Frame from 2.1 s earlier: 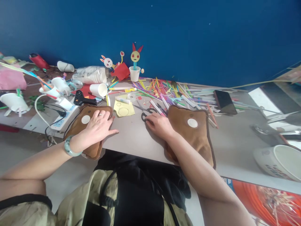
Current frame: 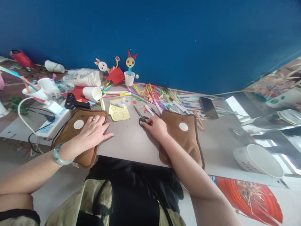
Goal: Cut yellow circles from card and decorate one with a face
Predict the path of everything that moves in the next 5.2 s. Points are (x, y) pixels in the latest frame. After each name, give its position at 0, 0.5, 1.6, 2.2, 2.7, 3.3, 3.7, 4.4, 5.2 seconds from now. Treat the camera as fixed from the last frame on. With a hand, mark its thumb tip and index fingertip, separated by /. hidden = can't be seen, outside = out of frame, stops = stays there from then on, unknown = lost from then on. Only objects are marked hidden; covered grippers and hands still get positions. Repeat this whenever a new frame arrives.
black-handled scissors: (142, 117) (136, 116) (136, 116) (136, 116) (136, 116) (140, 117) (141, 117) (142, 117) (144, 119)
white marker pen: (118, 104) (118, 104) (118, 104) (118, 104) (118, 104) (117, 110) (116, 114) hidden hidden
brown hot water bag: (82, 134) (82, 134) (84, 135) (84, 136) (84, 137) (88, 138) stops
purple thread snips: hidden hidden hidden (109, 119) (116, 128) stops
left hand: (112, 133)/(108, 124) (111, 134)/(108, 125) (105, 141)/(105, 131) (98, 144)/(100, 135) (98, 125)/(99, 123) (118, 103)/(120, 104) (116, 102)/(117, 104) unknown
right hand: (143, 122)/(148, 125) (155, 115)/(158, 114) (136, 126)/(137, 125) (113, 128)/(114, 125) (121, 126)/(126, 122) (143, 122)/(147, 121) (147, 123)/(149, 122) (148, 123)/(149, 123) (148, 125)/(150, 124)

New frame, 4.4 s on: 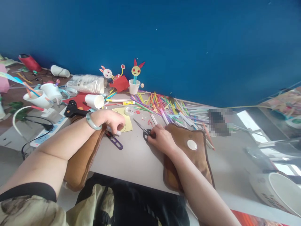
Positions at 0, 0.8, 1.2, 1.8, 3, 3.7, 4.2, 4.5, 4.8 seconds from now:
black-handled scissors: (145, 131) (147, 133) (147, 133) (151, 128) (184, 120) (161, 122) (158, 123) stops
yellow card with drawn circles: (124, 121) (124, 121) (124, 121) (120, 119) (157, 112) (136, 96) (139, 98) stops
right hand: (150, 136)/(152, 136) (151, 139)/(153, 137) (153, 137)/(153, 135) (155, 132)/(157, 133) (167, 121)/(174, 126) (152, 129)/(154, 131) (152, 131)/(153, 134) stops

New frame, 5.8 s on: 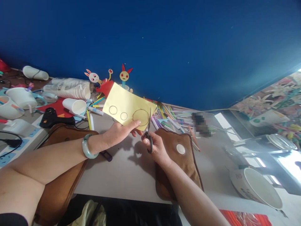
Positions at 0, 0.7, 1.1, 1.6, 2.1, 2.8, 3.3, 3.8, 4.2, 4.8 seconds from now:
yellow card with drawn circles: (129, 106) (128, 105) (128, 104) (128, 102) (128, 101) (128, 98) (129, 97) (129, 96) (130, 96) (132, 99)
left hand: (138, 124)/(142, 129) (139, 121)/(140, 129) (138, 122)/(140, 128) (139, 119)/(140, 126) (139, 119)/(140, 123) (137, 117)/(138, 120) (135, 116)/(135, 121) (134, 116)/(133, 122) (134, 115)/(133, 121) (136, 118)/(137, 119)

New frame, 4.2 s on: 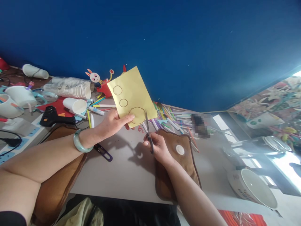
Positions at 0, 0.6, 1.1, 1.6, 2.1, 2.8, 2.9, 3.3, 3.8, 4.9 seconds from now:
yellow card with drawn circles: (132, 97) (134, 100) (134, 100) (135, 99) (136, 99) (136, 99) (137, 98) (138, 100) (138, 102) (140, 101)

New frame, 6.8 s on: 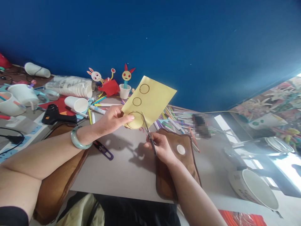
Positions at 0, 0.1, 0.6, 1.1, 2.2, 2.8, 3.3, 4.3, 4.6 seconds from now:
yellow card with drawn circles: (150, 102) (150, 102) (150, 103) (151, 103) (153, 108) (153, 111) stops

